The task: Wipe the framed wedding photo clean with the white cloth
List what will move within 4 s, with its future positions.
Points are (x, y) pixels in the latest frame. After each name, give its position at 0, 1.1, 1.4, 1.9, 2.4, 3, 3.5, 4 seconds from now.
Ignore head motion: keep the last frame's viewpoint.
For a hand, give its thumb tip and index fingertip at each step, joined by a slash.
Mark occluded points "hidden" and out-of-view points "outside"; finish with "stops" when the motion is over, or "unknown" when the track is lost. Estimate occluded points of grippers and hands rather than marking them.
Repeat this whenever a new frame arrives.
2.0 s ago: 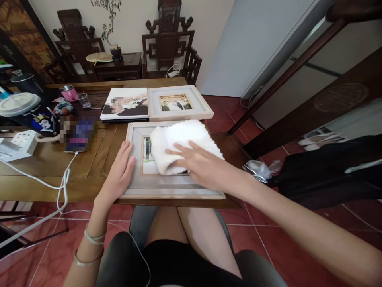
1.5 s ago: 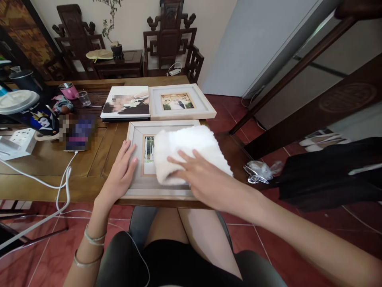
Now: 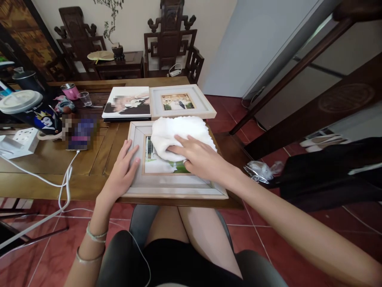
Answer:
white cloth: (181, 138) (181, 169) (185, 149) (187, 173) (187, 136) (184, 139) (179, 168) (175, 137)
right hand: (190, 158)/(165, 150) (199, 194)/(164, 193) (206, 167)/(171, 162) (203, 198)/(168, 198) (200, 153)/(174, 153) (192, 160)/(167, 152) (196, 196)/(159, 192) (186, 158)/(159, 151)

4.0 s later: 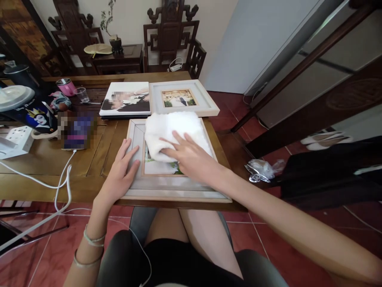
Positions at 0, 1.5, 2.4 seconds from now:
right hand: (188, 159)/(159, 151) (192, 162)/(163, 158) (190, 156)/(165, 150)

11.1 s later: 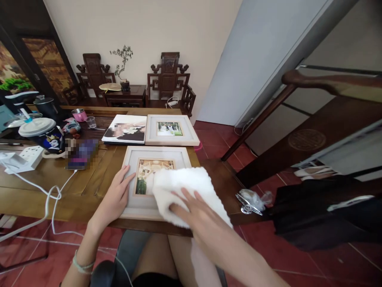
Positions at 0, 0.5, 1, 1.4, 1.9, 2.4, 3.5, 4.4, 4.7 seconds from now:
white cloth: (188, 195) (191, 186) (159, 201) (190, 179) (153, 150) (195, 178) (188, 190) (185, 174) (184, 163)
right hand: (205, 226)/(167, 207) (195, 210)/(169, 195) (154, 221)/(139, 221) (205, 201)/(180, 190) (155, 162)/(143, 161) (204, 201)/(180, 194) (194, 217)/(168, 205) (196, 194)/(169, 185) (191, 183)/(168, 175)

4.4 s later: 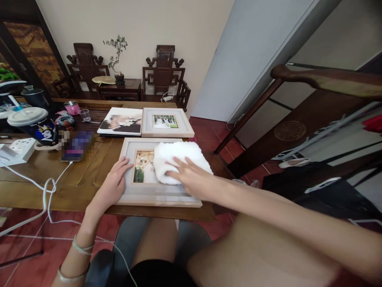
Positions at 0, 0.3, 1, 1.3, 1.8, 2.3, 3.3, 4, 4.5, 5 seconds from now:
white cloth: (180, 162) (179, 153) (172, 153) (175, 183) (171, 162) (158, 151) (163, 164) (179, 169) (176, 153) (176, 145)
framed wedding photo with golden backdrop: (155, 167) (155, 168) (155, 166) (155, 165) (155, 164) (156, 163) (157, 162) (154, 163) stops
left hand: (123, 174)/(134, 165) (124, 174)/(134, 165) (126, 174)/(136, 163) (127, 171)/(136, 161) (128, 169)/(136, 161) (129, 169)/(137, 160) (129, 167)/(137, 157) (131, 154)/(140, 146) (132, 155)/(141, 150) (129, 155)/(138, 147)
right hand: (191, 180)/(165, 173) (186, 170)/(164, 164) (175, 170)/(158, 169) (177, 205)/(160, 201) (170, 186)/(153, 178) (164, 167)/(146, 167) (168, 181)/(150, 180) (172, 188)/(165, 185) (171, 171)/(165, 171) (175, 158)/(163, 160)

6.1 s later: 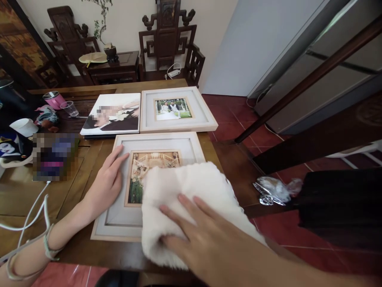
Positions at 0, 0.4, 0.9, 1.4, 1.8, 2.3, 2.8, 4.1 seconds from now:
white cloth: (192, 211) (156, 186) (185, 195) (233, 198) (207, 146) (166, 144) (226, 205) (200, 165)
left hand: (121, 169)/(131, 155) (124, 170)/(131, 155) (119, 169)/(129, 154) (120, 172)/(131, 156) (120, 172)/(132, 156) (126, 168)/(126, 147) stops
right hand: (175, 244)/(163, 236) (150, 216)/(140, 216) (177, 242)/(165, 234) (195, 247)/(196, 236) (200, 169)/(179, 161) (156, 167)/(153, 165) (190, 235)/(190, 229) (188, 197)/(173, 187)

